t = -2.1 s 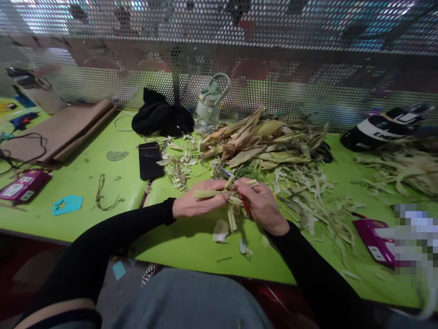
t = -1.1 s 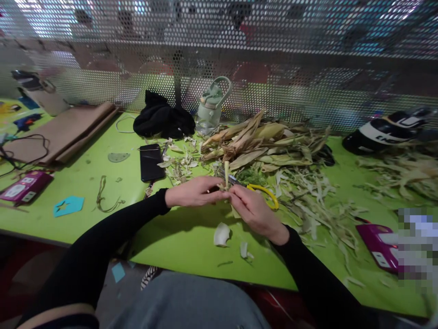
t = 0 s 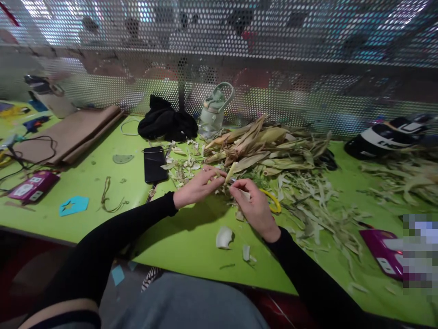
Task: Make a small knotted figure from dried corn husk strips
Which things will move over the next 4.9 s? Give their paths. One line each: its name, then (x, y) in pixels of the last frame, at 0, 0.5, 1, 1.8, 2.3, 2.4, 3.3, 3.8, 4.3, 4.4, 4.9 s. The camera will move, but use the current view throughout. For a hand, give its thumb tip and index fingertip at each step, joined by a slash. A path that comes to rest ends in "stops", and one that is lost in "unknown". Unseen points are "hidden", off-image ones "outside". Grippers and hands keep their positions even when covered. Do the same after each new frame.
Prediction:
knotted corn husk strips: (227, 183) (229, 186) (229, 187) (227, 192) (232, 196) (233, 196) (230, 204) (230, 202) (238, 207) (239, 209) (235, 198)
left hand: (226, 178)/(225, 183) (229, 187)/(228, 184) (231, 189)/(231, 188) (226, 197)/(227, 196) (227, 202)/(225, 205) (232, 206)/(228, 205) (226, 209)/(231, 208) (230, 209)/(233, 208) (234, 210)/(238, 211) (236, 213)/(240, 214) (233, 203)/(231, 203)
right hand: (231, 187)/(233, 189) (227, 189)/(231, 201) (230, 187)/(228, 200) (228, 186)/(242, 204) (229, 188)/(238, 200) (232, 187)/(241, 200) (236, 196)/(239, 206) (233, 198)/(242, 209) (239, 191)/(251, 205) (239, 193)/(251, 207) (236, 194)/(239, 202)

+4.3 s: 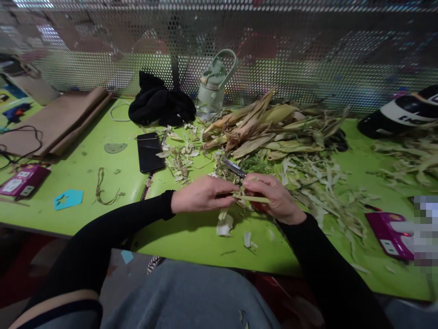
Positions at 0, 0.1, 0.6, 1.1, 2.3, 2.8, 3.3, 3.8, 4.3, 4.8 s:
knotted corn husk strips: (240, 196) (241, 197) (237, 186) (234, 187) (232, 177) (233, 182) (231, 179) (229, 174) (234, 176) (229, 176)
left hand: (236, 199)/(240, 199) (238, 202)/(242, 202) (234, 191)/(233, 190) (236, 193)/(230, 195) (233, 174)/(240, 177) (237, 184)/(235, 183) (229, 178)/(233, 179) (227, 174)/(232, 169) (233, 179)/(230, 175) (230, 175)/(231, 164)
right hand: (241, 179)/(255, 193) (241, 181)/(255, 195) (238, 181)/(241, 189) (232, 179)/(244, 193) (242, 167)/(243, 173) (234, 173)/(239, 187) (241, 168)/(245, 184) (233, 175)/(237, 179) (237, 177)/(234, 178) (231, 187)/(236, 174)

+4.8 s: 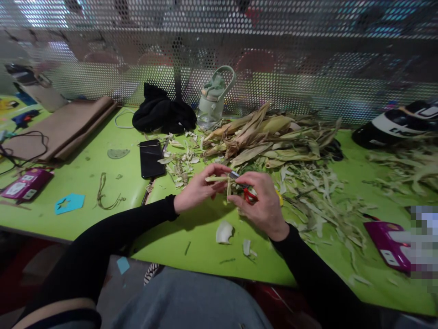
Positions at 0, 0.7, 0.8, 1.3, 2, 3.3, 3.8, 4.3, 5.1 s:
knotted corn husk strips: (228, 183) (228, 182) (231, 179) (228, 181) (227, 183) (225, 180) (225, 187) (224, 183) (229, 194)
left hand: (229, 182)/(229, 172) (226, 180)/(225, 167) (225, 178)/(217, 156) (229, 180)/(229, 173) (228, 185)/(229, 182) (229, 180)/(228, 178) (229, 186)/(227, 184) (225, 185)/(229, 189) (229, 199)/(229, 201)
right hand: (230, 194)/(235, 181) (226, 193)/(222, 186) (231, 190)/(226, 185) (232, 190)/(224, 186) (233, 184)/(234, 185) (236, 185)/(231, 184) (226, 190)/(226, 200) (230, 183)/(230, 195) (230, 185)/(235, 198)

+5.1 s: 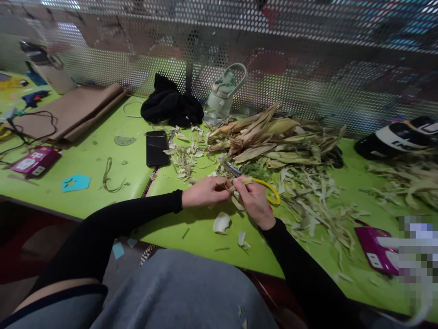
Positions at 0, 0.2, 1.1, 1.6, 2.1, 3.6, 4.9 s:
left hand: (230, 193)/(229, 194) (230, 188)/(231, 190) (230, 179)/(233, 175) (228, 177)/(232, 176) (238, 191)/(236, 190) (232, 182)/(232, 182) (229, 181)/(229, 177)
right hand: (232, 179)/(235, 192) (239, 175)/(239, 188) (245, 184)/(248, 184) (240, 179)/(239, 178) (232, 183)/(234, 188) (236, 180)/(239, 179) (233, 182)/(233, 185)

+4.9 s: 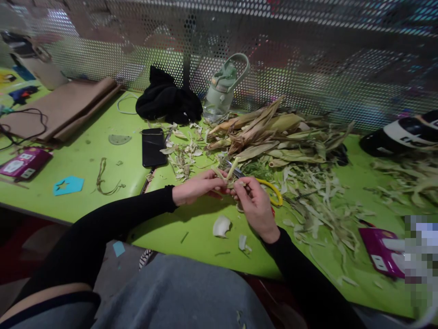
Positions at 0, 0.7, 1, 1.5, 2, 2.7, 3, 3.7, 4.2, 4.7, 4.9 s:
left hand: (230, 182)/(229, 178) (238, 186)/(234, 181) (230, 179)/(228, 173) (232, 194)/(229, 194) (235, 187)/(231, 189) (232, 190)/(226, 194) (231, 189)/(225, 194) (229, 187)/(226, 202) (228, 193)/(223, 206) (226, 193)/(223, 200) (227, 197)/(224, 197)
right hand: (234, 183)/(234, 186) (236, 183)/(234, 184) (230, 188)/(227, 188) (233, 187)/(231, 185) (236, 184)/(241, 178) (234, 192)/(231, 191) (233, 190)/(231, 189) (231, 189)/(226, 181) (232, 190)/(226, 189) (233, 192)/(231, 194) (234, 190)/(232, 193)

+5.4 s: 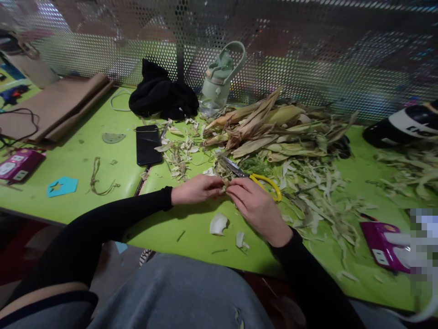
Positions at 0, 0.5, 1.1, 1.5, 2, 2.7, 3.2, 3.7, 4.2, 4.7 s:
knotted corn husk strips: (225, 186) (226, 185) (226, 189) (225, 187) (226, 183) (236, 191) (233, 183) stops
left hand: (225, 192)/(226, 194) (224, 194)/(229, 195) (225, 195)/(226, 197) (225, 193)/(229, 195) (228, 184)/(231, 186) (234, 195)/(234, 184) (231, 184)/(227, 185) (232, 188)/(222, 192) (230, 189)/(222, 194) (230, 193)/(220, 195)
right hand: (231, 191)/(224, 193) (233, 188)/(228, 186) (233, 191)/(227, 194) (232, 188)/(227, 185) (234, 184)/(234, 180) (246, 175)/(242, 182) (231, 181)/(231, 179) (232, 178)/(231, 180) (224, 184)/(226, 183) (225, 185)/(227, 189)

